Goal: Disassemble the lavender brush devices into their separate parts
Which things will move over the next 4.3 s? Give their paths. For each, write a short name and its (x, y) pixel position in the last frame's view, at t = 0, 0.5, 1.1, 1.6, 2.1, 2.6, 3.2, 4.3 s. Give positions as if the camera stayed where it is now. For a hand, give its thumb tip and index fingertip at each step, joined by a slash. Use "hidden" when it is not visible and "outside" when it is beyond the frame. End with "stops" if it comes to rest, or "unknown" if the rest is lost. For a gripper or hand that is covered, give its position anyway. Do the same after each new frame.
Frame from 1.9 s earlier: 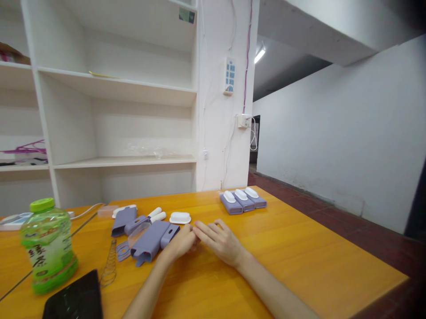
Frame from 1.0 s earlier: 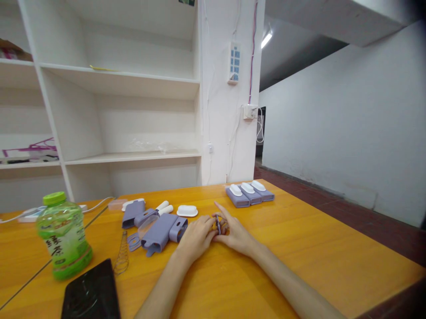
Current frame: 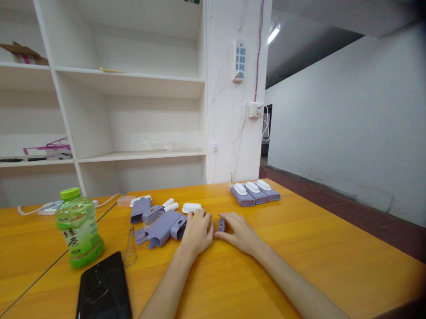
lavender brush device body: (242, 197) (242, 197) (242, 197) (240, 193) (237, 205) (233, 207) (231, 215) (228, 224)
white oval mount: (240, 189) (240, 189) (240, 189) (241, 186) (237, 198) (236, 201) (228, 205) (230, 214)
translucent pink cap: hidden hidden hidden hidden (223, 200) (220, 203) (210, 212) (211, 218)
small lavender slotted plate: (222, 225) hidden hidden (200, 221) (200, 221) (200, 221) hidden hidden
narrow metal spring: (203, 229) (194, 233) stops
left hand: (211, 223)/(214, 221) (236, 237)/(239, 221) (213, 226)/(221, 223) (230, 236)/(233, 228) (228, 232)/(231, 222) (224, 232)/(227, 218) (213, 209)/(209, 207) (215, 211)/(214, 212)
right hand: (217, 234)/(217, 216) (236, 215)/(232, 203) (249, 210)/(247, 199) (239, 203)/(240, 196) (254, 208)/(248, 203) (233, 211)/(242, 196) (229, 221)/(227, 209) (223, 232)/(227, 210)

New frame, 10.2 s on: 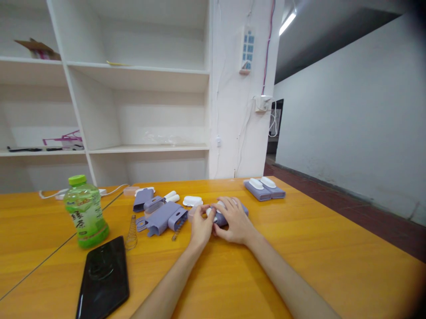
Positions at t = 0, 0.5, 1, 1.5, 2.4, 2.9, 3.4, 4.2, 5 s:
lavender brush device body: (224, 217) (222, 212) (223, 210) (223, 212) (219, 208) (222, 208) (219, 206) (225, 204) (227, 215)
white oval mount: (225, 206) (221, 203) (223, 201) (222, 204) (219, 201) (222, 200) (220, 197) (221, 197) (225, 207)
small white lint roller: (210, 213) (212, 212) (212, 212) (213, 215) (213, 218) (213, 220) (200, 213) (193, 214) (193, 214)
right hand: (217, 228)/(212, 207) (220, 220)/(223, 192) (220, 219)/(227, 189) (222, 222)/(225, 193) (221, 220)/(218, 196) (233, 218)/(224, 197) (217, 217)/(213, 202) (226, 205)/(231, 193) (240, 196)/(236, 202)

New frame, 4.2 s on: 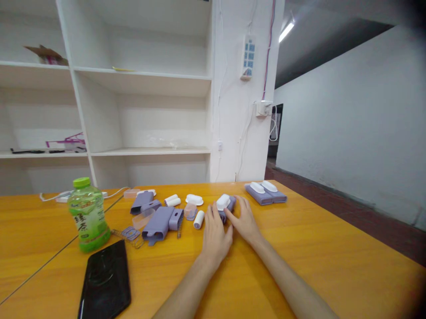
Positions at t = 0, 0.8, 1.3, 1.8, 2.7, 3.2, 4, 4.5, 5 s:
lavender brush device body: (226, 208) (229, 219) (235, 226) (224, 212) (238, 218) (240, 217) (238, 217) (244, 216) (240, 218)
white oval mount: (223, 201) (227, 211) (231, 218) (218, 209) (230, 218) (231, 225) (228, 224) (235, 217) (230, 219)
left hand: (227, 223)/(218, 204) (218, 229)/(215, 212) (216, 233)/(225, 209) (223, 207)/(203, 196) (235, 217)/(227, 201) unknown
right hand: (228, 209)/(233, 197) (241, 200)/(237, 206) (237, 206)/(236, 215) (231, 203)/(230, 202) (235, 206)/(230, 207) (234, 215)/(234, 202) (231, 210)/(232, 207) (242, 201)/(239, 206) (237, 204)/(233, 206)

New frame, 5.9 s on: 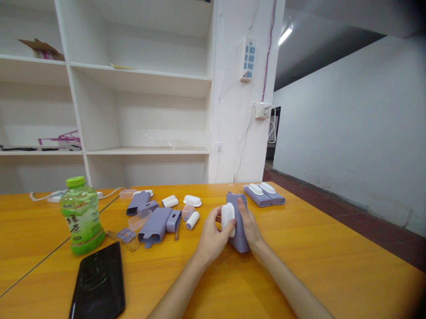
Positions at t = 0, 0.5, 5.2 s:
white oval mount: (228, 219) (222, 222) (218, 221)
left hand: (235, 220)/(230, 209) (228, 218)/(222, 213) (223, 233)/(220, 214)
right hand: (238, 202)/(228, 205) (230, 208)/(221, 206) unknown

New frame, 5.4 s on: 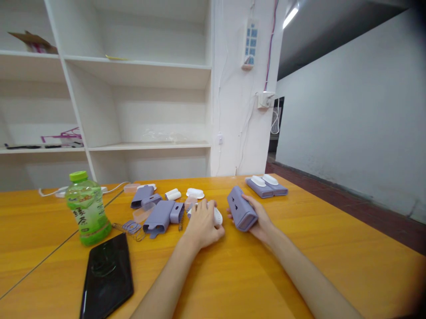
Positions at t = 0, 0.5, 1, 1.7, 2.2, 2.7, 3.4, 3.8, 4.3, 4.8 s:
lavender brush device body: (242, 209) (236, 212) (204, 211) stops
white oval mount: (216, 217) (197, 195) hidden hidden hidden hidden hidden hidden hidden hidden
left hand: (219, 225)/(219, 210) (215, 197)/(210, 191) unknown
right hand: (242, 195)/(232, 199) (237, 199)/(225, 201) (222, 213)/(210, 216) (221, 216)/(213, 212) (221, 216)/(214, 211) (220, 212)/(215, 208) (219, 210)/(220, 210) stops

